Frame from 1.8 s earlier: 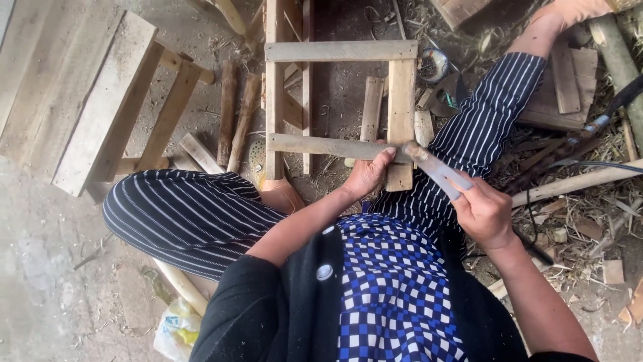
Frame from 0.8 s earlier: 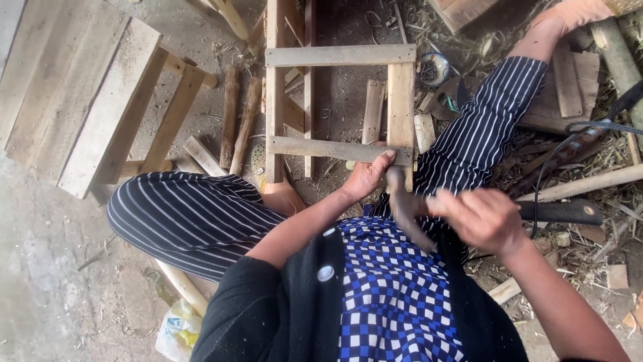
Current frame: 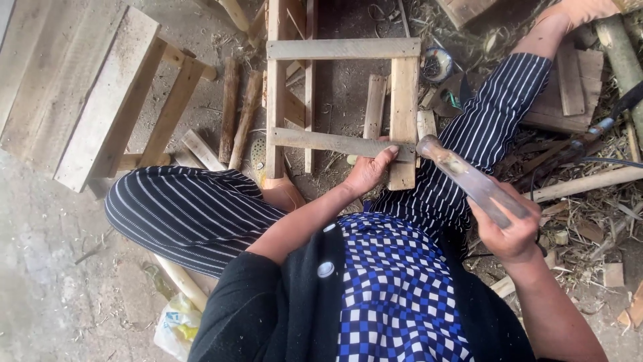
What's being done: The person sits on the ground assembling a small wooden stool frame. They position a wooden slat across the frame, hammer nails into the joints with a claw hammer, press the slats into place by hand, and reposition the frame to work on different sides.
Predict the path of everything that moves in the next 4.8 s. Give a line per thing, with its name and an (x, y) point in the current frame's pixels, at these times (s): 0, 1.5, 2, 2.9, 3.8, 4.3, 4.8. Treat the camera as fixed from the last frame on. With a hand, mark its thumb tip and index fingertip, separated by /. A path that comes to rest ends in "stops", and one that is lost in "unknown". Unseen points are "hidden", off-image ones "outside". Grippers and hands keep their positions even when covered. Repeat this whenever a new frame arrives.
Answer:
claw hammer: (477, 188) (507, 128) (449, 146) (422, 141) (447, 166) (455, 175) (465, 167)
left hand: (396, 152)/(391, 142) (384, 146)/(393, 142) (379, 142)/(381, 146) (387, 150)/(389, 145) (384, 149)/(388, 144) (381, 145)/(384, 159) (379, 146)/(380, 163)
right hand: (468, 194)/(475, 180) (504, 146)/(510, 127) (439, 161)/(443, 159) (411, 163)/(413, 153) (443, 177)/(441, 169) (450, 183)/(451, 169) (454, 175)/(454, 168)

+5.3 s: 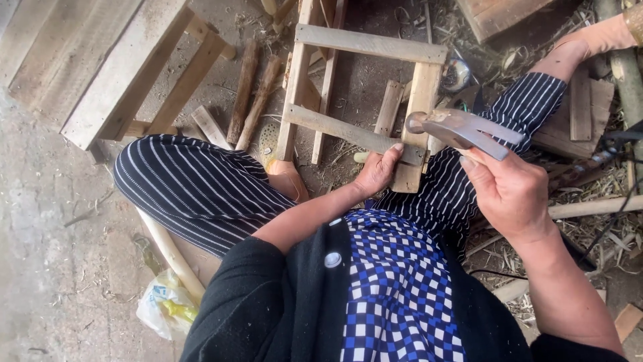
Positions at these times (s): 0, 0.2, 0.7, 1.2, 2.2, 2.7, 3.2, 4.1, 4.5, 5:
claw hammer: (469, 143) (467, 151) (453, 159) (466, 162) (473, 168) (470, 163) (466, 160) (462, 166) (440, 168) (444, 167)
left hand: (397, 148)/(397, 166) (401, 149)/(400, 168) (399, 149)/(398, 165) (400, 151)/(400, 164) (403, 141)/(408, 124) (398, 144)/(407, 125) (398, 148)/(404, 143) stops
right hand: (466, 160)/(466, 146) (477, 160)/(475, 148) (459, 164)/(457, 150) (469, 166)/(468, 156) (467, 173)/(464, 186) (466, 174)/(463, 176) (464, 172)/(463, 166) (464, 179)/(467, 166) (461, 164)/(464, 156) (463, 170)/(464, 161)

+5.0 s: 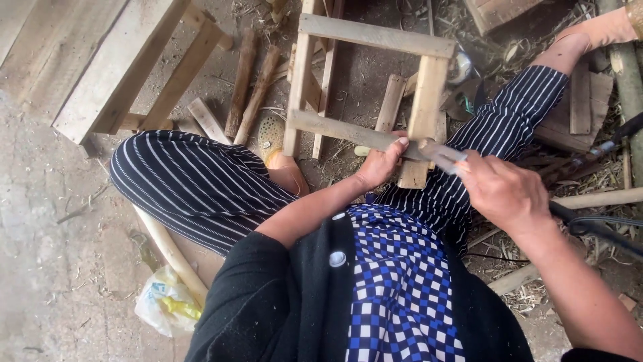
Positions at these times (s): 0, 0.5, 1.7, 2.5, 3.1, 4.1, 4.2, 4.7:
claw hammer: (452, 161) (456, 168) (472, 159) (523, 113) hidden hidden hidden hidden
left hand: (401, 142)/(406, 139) (402, 142)/(407, 138) (403, 143)/(404, 137) (404, 144)/(406, 142) (402, 148)/(405, 147) (391, 134)/(400, 132) stops
right hand: (472, 164)/(472, 155) (473, 166)/(477, 156) (476, 160)/(477, 150) (511, 123)/(513, 125) (533, 157)/(517, 162) (406, 191)/(436, 127) (403, 196)/(432, 127) (398, 191)/(423, 138)

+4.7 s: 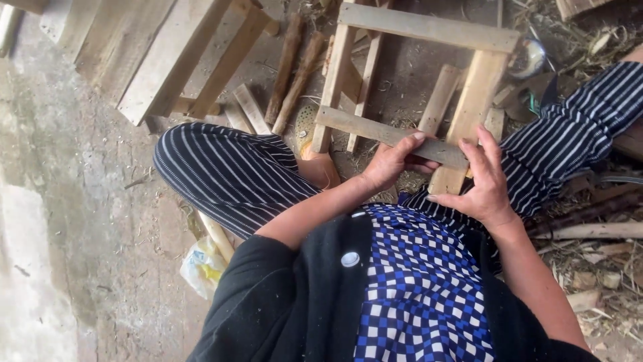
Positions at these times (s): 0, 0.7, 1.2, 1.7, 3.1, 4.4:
wooden stool frame: (408, 82) (415, 85) (420, 86) (420, 89) (413, 95) (415, 96)
left hand: (420, 135)/(431, 136) (356, 150)/(326, 97) (343, 139)/(331, 99) (333, 146)/(324, 106) (336, 145)/(338, 116) (327, 144)/(326, 101)
right hand: (426, 195)/(460, 141) (432, 200)/(466, 140) (438, 200)/(472, 142) (443, 201)/(474, 145) (445, 204)/(475, 147) (448, 206)/(469, 149)

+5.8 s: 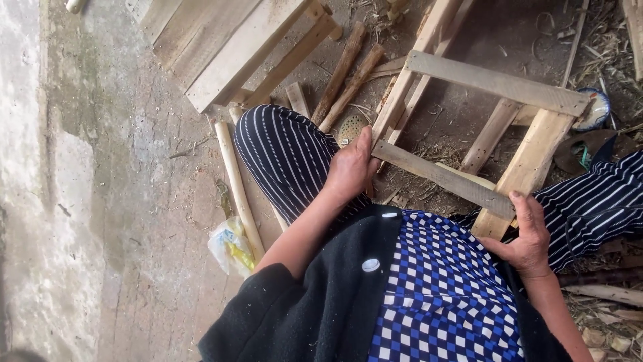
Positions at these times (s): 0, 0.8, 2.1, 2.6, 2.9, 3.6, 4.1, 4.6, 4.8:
left hand: (371, 160)/(365, 128) (365, 159)/(366, 128) (373, 157)/(365, 120) (372, 157)/(367, 116) (381, 166)/(375, 116) (482, 207)/(476, 194) (486, 203)/(490, 188) (393, 119)/(399, 95) (453, 188)/(472, 158)
right hand: (475, 238)/(513, 192) (474, 238)/(508, 195) (467, 242)/(499, 193) (462, 239)/(500, 191) (461, 246)/(510, 192) (457, 244)/(517, 193) (468, 257)/(525, 210) (472, 253)/(530, 207) (467, 245)/(526, 203)

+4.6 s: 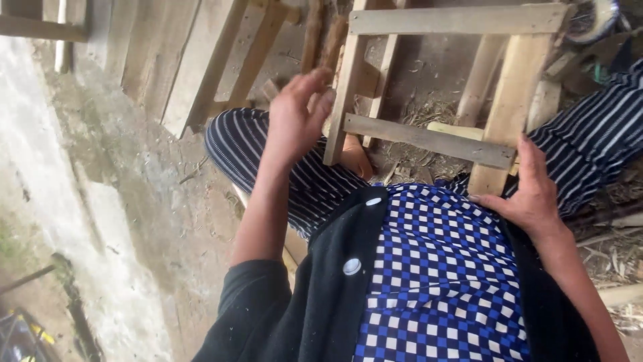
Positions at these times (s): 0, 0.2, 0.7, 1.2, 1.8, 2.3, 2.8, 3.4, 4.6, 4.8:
claw hammer: hidden hidden hidden hidden hidden outside (614, 163) (535, 162) (537, 157) (528, 166)
wooden stool frame: (440, 80) (431, 75) (422, 79) (422, 84) (426, 84) (422, 82) (422, 82) (419, 79) (421, 82) (416, 79)
left hand: (332, 95)/(330, 69) (420, 142)/(428, 106) (463, 162)/(488, 138) (462, 163)/(490, 137) (469, 162)/(491, 128) (462, 160)/(471, 111) (463, 163)/(465, 129) (461, 161)/(455, 135) (458, 160)/(463, 133) (453, 151)/(445, 138)
right hand: (473, 199)/(519, 134) (466, 193)/(515, 131) (508, 176)/(596, 112) (631, 162)/outside (610, 153)/(624, 153) (635, 183)/outside (612, 188)/(636, 174) (584, 175)/(573, 174) (622, 168)/(589, 163) (589, 156)/(575, 149)

